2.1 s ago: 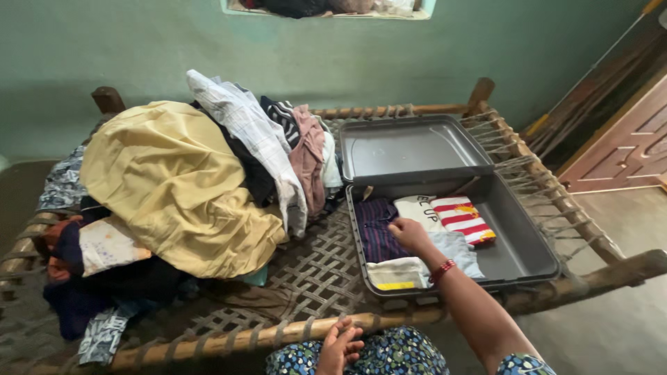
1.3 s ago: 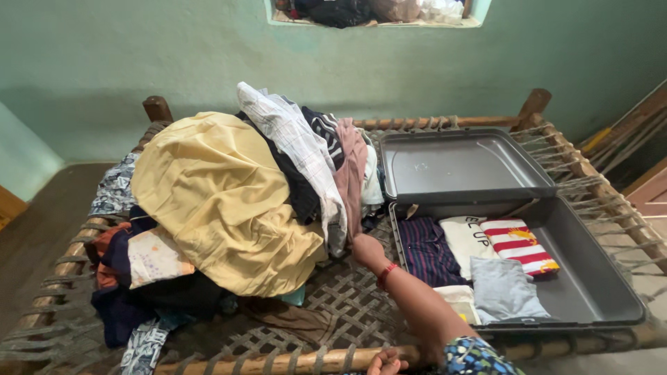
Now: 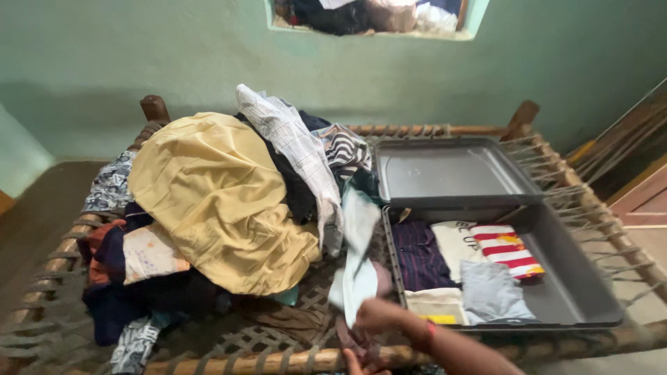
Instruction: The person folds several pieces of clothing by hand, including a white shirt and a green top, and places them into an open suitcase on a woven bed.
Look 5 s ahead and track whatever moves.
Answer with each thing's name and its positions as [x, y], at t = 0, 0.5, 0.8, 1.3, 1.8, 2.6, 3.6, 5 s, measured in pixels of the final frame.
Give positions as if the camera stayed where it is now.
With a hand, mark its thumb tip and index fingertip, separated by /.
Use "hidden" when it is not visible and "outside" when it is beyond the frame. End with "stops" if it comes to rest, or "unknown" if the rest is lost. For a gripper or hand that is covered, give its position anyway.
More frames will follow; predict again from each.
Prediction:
pale mint green T-shirt: [356, 260] outside outside outside outside outside outside outside
left hand: [366, 326]/[374, 324] [372, 351]/[369, 349] [381, 356]/[390, 369] [382, 332]/[371, 329] [375, 309]/[370, 311] outside/[276, 374] outside/[318, 369] [297, 371]/outside
right hand: [357, 319]/[364, 323] outside outside outside outside outside outside/[464, 360] outside

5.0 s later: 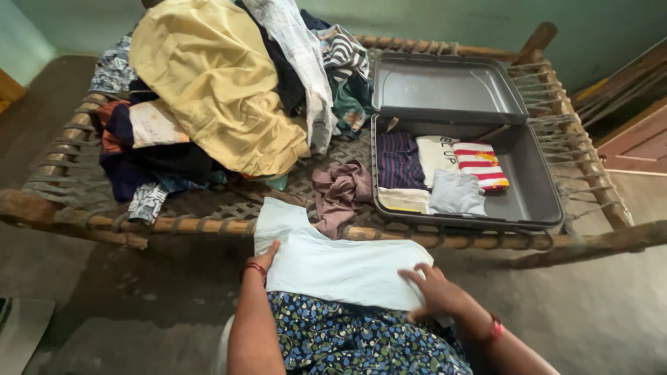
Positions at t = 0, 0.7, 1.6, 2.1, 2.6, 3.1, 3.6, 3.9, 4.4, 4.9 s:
pale mint green T-shirt: [339, 266] [335, 265] [304, 250] [344, 262] [346, 271] [348, 276] [396, 277] [399, 277] [377, 271] [360, 270]
left hand: [280, 239]/[260, 256] [255, 233]/[257, 230] [255, 236]/[259, 217] [248, 228]/[251, 223] [249, 227]/[253, 223] [279, 212]/[296, 207] [320, 239]/[326, 241] [359, 258]/[359, 252] [338, 264]/[335, 236] [331, 267]/[327, 240]
right hand: [409, 313]/[399, 269] [429, 297]/[425, 287] [290, 194]/[289, 177] [288, 272]/[282, 273] [253, 300]/[246, 277] [312, 230]/[308, 221] [437, 272]/[433, 262] [438, 278]/[437, 267] [429, 275]/[434, 257] [382, 271]/[393, 250]

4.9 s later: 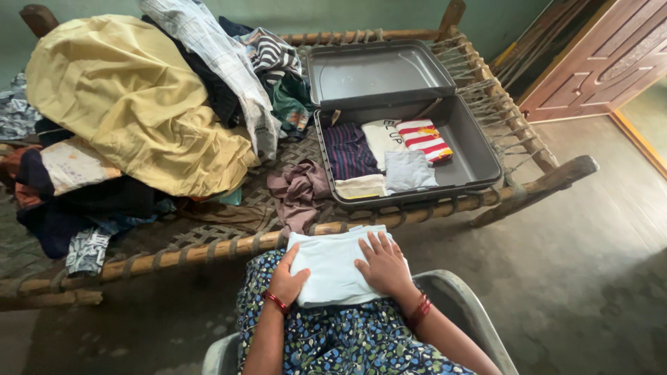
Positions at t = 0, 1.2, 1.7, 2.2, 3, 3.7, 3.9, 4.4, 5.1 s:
dusty pink pants: [297, 192] [297, 192] [297, 192] [297, 192] [297, 192] [297, 192] [297, 192] [297, 192] [300, 212]
pale mint green T-shirt: [336, 267] [376, 249] [383, 255] [367, 255] [382, 226] [446, 161] [450, 156] [451, 171] [451, 171]
left hand: [306, 272]/[297, 246] [393, 259]/[379, 224] [383, 296]/[361, 248] [372, 276]/[351, 246] [364, 240]/[358, 223] [336, 240]/[332, 233] [330, 238]/[326, 229] [308, 232]/[304, 226] [290, 229]/[301, 225]
right hand: [356, 262]/[362, 240] [396, 238]/[382, 232] [403, 258]/[398, 245] [357, 250]/[361, 229] [396, 222]/[381, 217] [464, 171]/[478, 164] [425, 163]/[429, 157] [387, 152]/[394, 150] [323, 245]/[328, 241]

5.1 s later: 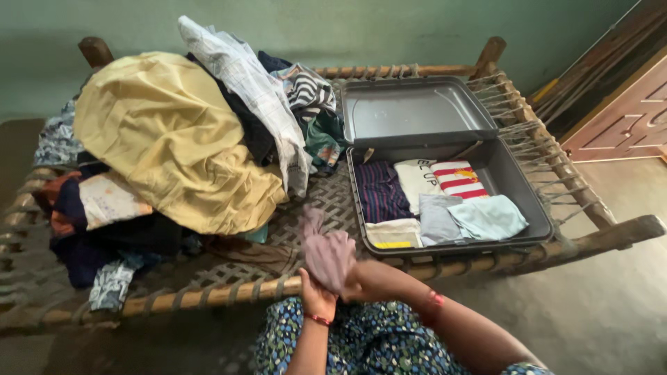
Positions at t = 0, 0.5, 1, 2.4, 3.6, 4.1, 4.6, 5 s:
dusty pink pants: [328, 255] [345, 261] [384, 304] [419, 255] [417, 252] [435, 372] [399, 315] [398, 315]
left hand: [314, 267]/[326, 263] [380, 308]/[379, 299] [371, 280]/[376, 258] [393, 228]/[385, 193] [395, 234]/[377, 191] outside [371, 323]/[353, 309] [372, 335]/[339, 306]
right hand: [351, 296]/[356, 291] [367, 302]/[372, 266] [405, 277]/[389, 269] [474, 231]/[455, 223] [500, 184]/[490, 180] outside [421, 311]/[419, 273] [422, 306]/[422, 282]

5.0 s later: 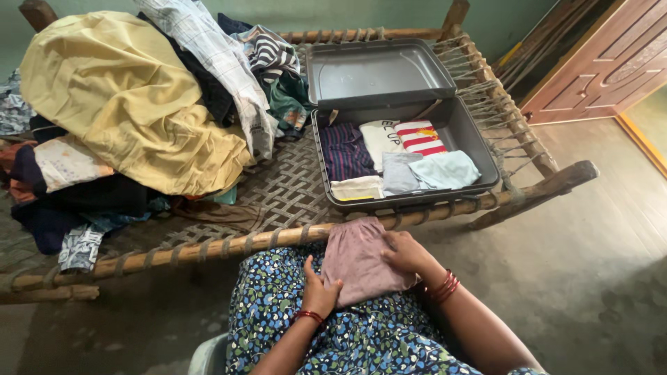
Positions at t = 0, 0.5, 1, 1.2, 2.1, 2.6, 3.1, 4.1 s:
dusty pink pants: [362, 261] [362, 262] [367, 264] [369, 265] [351, 242] [359, 244] [358, 245] [352, 265]
left hand: [339, 281]/[307, 259] [342, 262]/[316, 250] [334, 271]/[327, 248] [338, 270]/[330, 247] [289, 244]/[328, 260] [330, 259]/[334, 260] [328, 257]/[333, 256] [327, 257]/[326, 249]
right hand: [383, 252]/[384, 231] [373, 249]/[389, 227] [384, 251]/[376, 229] [390, 258]/[378, 233] [403, 230]/[389, 235] [405, 229]/[412, 229] [412, 245]/[409, 230] [376, 266]/[366, 250]

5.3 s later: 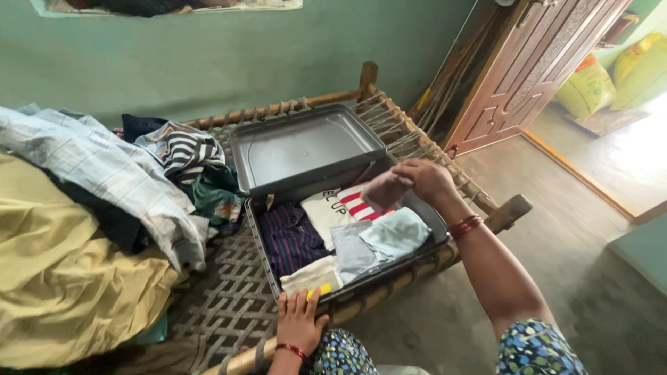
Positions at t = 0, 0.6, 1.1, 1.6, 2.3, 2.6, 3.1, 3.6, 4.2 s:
white checked shirt: [109, 177] [109, 177] [109, 177] [109, 177] [148, 221] [212, 289] [247, 335] outside outside
left hand: [326, 317]/[317, 287] [326, 323]/[314, 289] [326, 326]/[317, 292] [295, 299]/[284, 272] [201, 302]/[201, 303] outside outside outside/[260, 369] outside/[270, 366]
right hand: [402, 181]/[395, 173] [392, 213]/[385, 206] [371, 245]/[374, 237] [324, 279]/[331, 261] [326, 280]/[331, 271] [328, 277]/[331, 269] [287, 373]/[287, 362] outside outside

